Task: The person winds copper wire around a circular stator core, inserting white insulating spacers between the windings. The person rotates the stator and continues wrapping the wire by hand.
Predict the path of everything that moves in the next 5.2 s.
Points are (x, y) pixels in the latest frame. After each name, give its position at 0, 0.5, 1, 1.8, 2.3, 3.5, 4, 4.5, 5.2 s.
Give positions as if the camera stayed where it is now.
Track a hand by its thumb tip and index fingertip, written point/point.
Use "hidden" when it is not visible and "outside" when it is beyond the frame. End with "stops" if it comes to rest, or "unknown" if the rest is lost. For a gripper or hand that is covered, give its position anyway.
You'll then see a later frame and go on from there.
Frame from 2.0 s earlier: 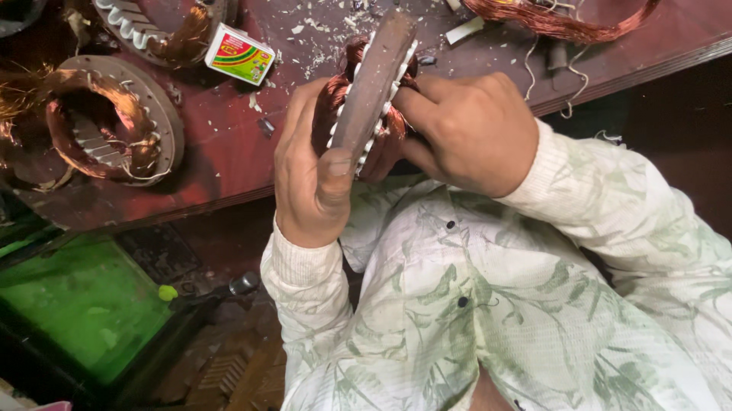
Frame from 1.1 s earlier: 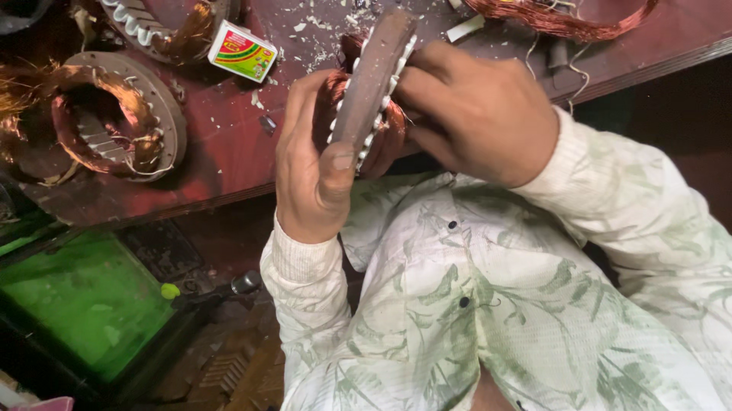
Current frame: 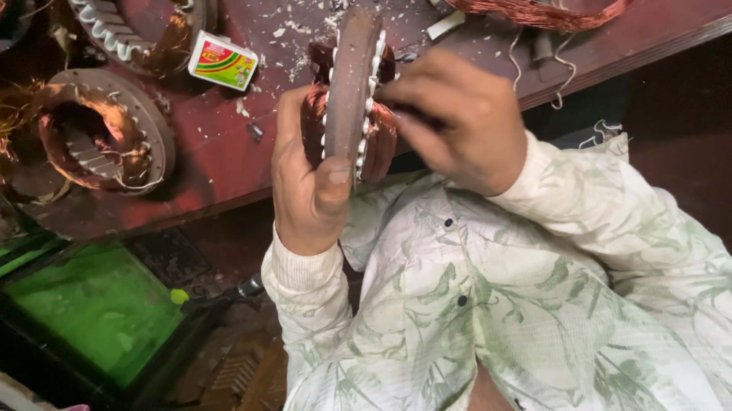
circular stator core with white insulators: (351, 97) (352, 95) (343, 94) (392, 61) (407, 41) (408, 51) (405, 85) (395, 79) (424, 49)
copper wire coil: (321, 57) (321, 57) (321, 57) (309, 74) (306, 55) (278, 104) (314, 98) (266, 133) (299, 115)
left hand: (335, 171)/(348, 102) (335, 169)/(360, 111) (346, 169)/(349, 109) (360, 138)/(361, 104) (362, 96)/(364, 72) (338, 134)/(294, 154) (378, 132)/(345, 102) (315, 169)/(310, 158) (376, 184)/(350, 137)
right hand: (399, 114)/(395, 88) (373, 121)/(380, 100) (423, 120)/(428, 92) (436, 144)/(448, 92) (469, 113)/(471, 64) (465, 128)/(470, 68) (446, 172)/(460, 105) (430, 178)/(431, 68) (469, 151)/(477, 21)

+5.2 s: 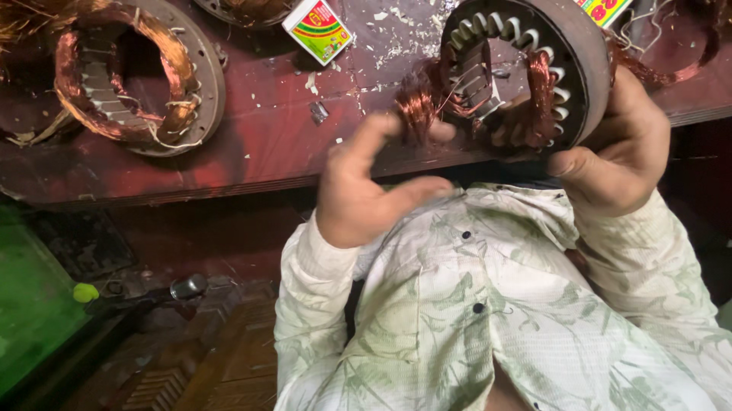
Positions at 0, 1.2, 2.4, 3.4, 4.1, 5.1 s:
circular stator core with white insulators: (524, 74) (515, 79) (514, 83) (490, 90) (512, 76) (459, 98)
copper wire coil: (423, 100) (416, 105) (391, 109) (379, 127) (392, 107) (413, 58)
left hand: (444, 188)/(426, 138) (452, 119)/(431, 127) (411, 159)/(395, 135) (337, 186)/(331, 171) (424, 162)/(424, 120) (406, 99)/(394, 18)
right hand: (560, 169)/(565, 65) (537, 184)/(560, 72) (533, 185)/(560, 70) (513, 180)/(537, 88) (543, 174)/(554, 70) (447, 200)/(490, 114)

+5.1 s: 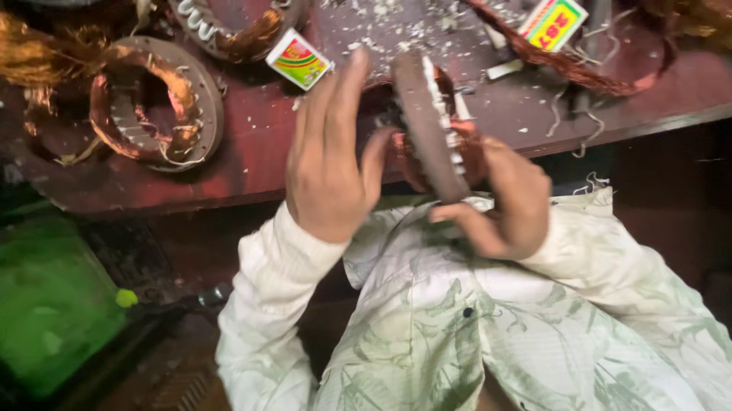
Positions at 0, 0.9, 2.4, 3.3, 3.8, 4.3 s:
circular stator core with white insulators: (432, 126) (418, 132) (418, 114) (422, 111) (414, 114) (411, 116)
left hand: (379, 130)/(353, 68) (411, 92)/(439, 40) (424, 90)/(432, 27) (438, 123)/(423, 17) (433, 111)/(419, 21) (434, 106)/(418, 24)
right hand: (426, 218)/(461, 139) (444, 109)/(451, 76) (442, 119)/(445, 80) (446, 110)/(467, 73) (448, 110)/(452, 74) (445, 126)/(445, 89)

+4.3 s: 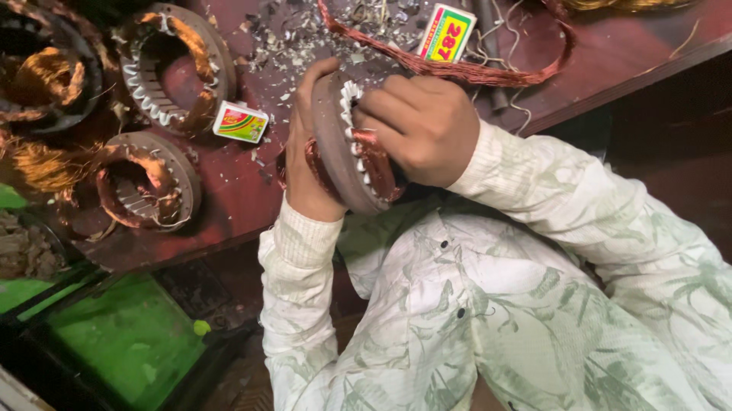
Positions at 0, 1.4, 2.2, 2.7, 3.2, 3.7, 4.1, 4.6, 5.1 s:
circular stator core with white insulators: (352, 143) (353, 173) (359, 168) (368, 162) (362, 158) (354, 155) (357, 150) (376, 150) (394, 111)
copper wire coil: hidden (312, 134) (316, 131) (315, 125) (310, 127) (300, 125) (296, 114) (306, 140) (310, 167)
left hand: (373, 127)/(329, 65) (382, 213)/(358, 184) (381, 217)/(365, 185) (382, 210)/(362, 177) (386, 202)/(353, 171) (391, 202)/(359, 170) (386, 204)/(363, 171) (400, 204)/(356, 164) (379, 195)/(368, 170)
right hand: (382, 144)/(366, 114) (394, 179)/(392, 160) (397, 175)/(394, 156) (388, 172)/(387, 154) (384, 173)/(386, 149) (419, 166)/(391, 144) (387, 172)/(369, 147) (425, 190)/(397, 166) (424, 161)/(435, 121)

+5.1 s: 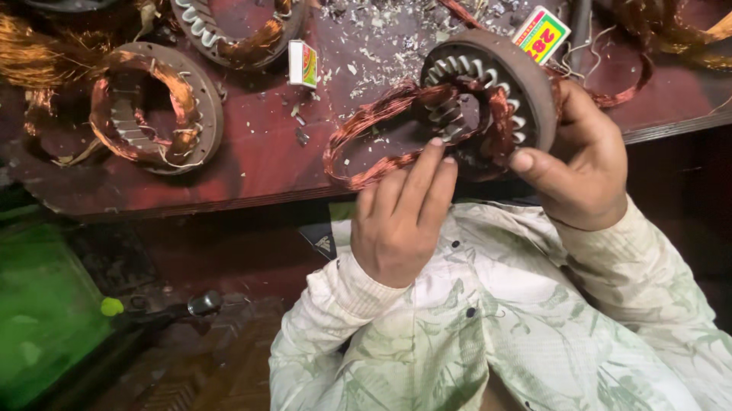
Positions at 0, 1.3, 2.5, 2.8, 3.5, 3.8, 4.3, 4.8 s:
circular stator core with white insulators: (488, 103) (482, 105) (480, 134) (483, 129) (483, 123) (480, 125) (477, 127) (502, 90)
copper wire coil: (383, 137) (349, 158) (350, 154) (346, 151) (350, 166) (346, 162) (345, 164) (340, 157)
left hand: (444, 184)/(448, 154) (322, 225)/(290, 232) (396, 189)/(394, 152) (369, 201)/(368, 165) (339, 227)/(332, 201) (328, 215)/(322, 189) (313, 221)/(319, 195) (309, 218)/(251, 208)
right hand: (511, 158)/(522, 124) (513, 172)/(525, 98) (506, 217)/(529, 141) (507, 211)/(529, 140) (502, 208)/(533, 129) (494, 205)/(530, 128) (493, 209)/(523, 133) (552, 144)/(546, 100)

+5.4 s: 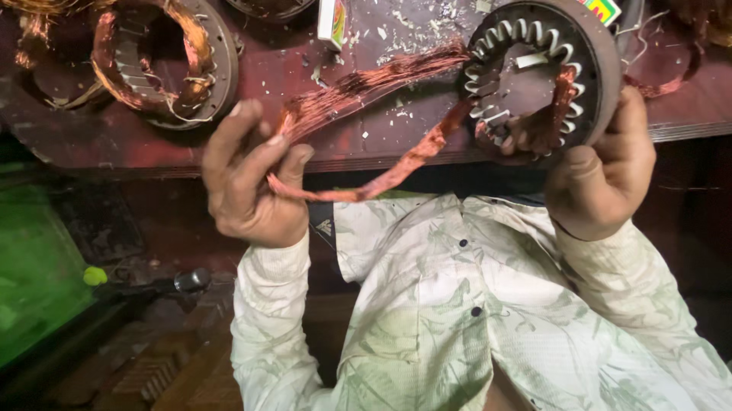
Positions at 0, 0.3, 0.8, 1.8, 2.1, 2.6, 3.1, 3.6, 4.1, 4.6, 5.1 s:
circular stator core with white insulators: (540, 80) (544, 80) (553, 77) (516, 98) (525, 92) (533, 89) (531, 96) (519, 96) (457, 132) (504, 133) (461, 133)
copper wire coil: (366, 126) (362, 117) (367, 118) (366, 103) (366, 103) (330, 109) (332, 108) (325, 101) (337, 86) (337, 86) (349, 74)
left hand: (314, 147)/(274, 133) (320, 119)/(273, 89) (361, 113)/(292, 61) (232, 142)/(216, 101) (391, 86)/(404, 37) (436, 80)/(456, 28) (421, 84)/(444, 31) (430, 75)/(443, 53) (513, 128)/(524, 38) (535, 80)/(543, 56) (458, 153)/(387, 77)
right hand: (582, 153)/(580, 93) (580, 156)/(581, 93) (607, 148)/(585, 100) (515, 181)/(548, 126) (529, 190)/(552, 122) (562, 174)/(572, 96) (561, 179)/(575, 109) (534, 185)/(560, 115) (431, 226)/(466, 166) (494, 108)/(518, 74) (482, 115)/(495, 98)

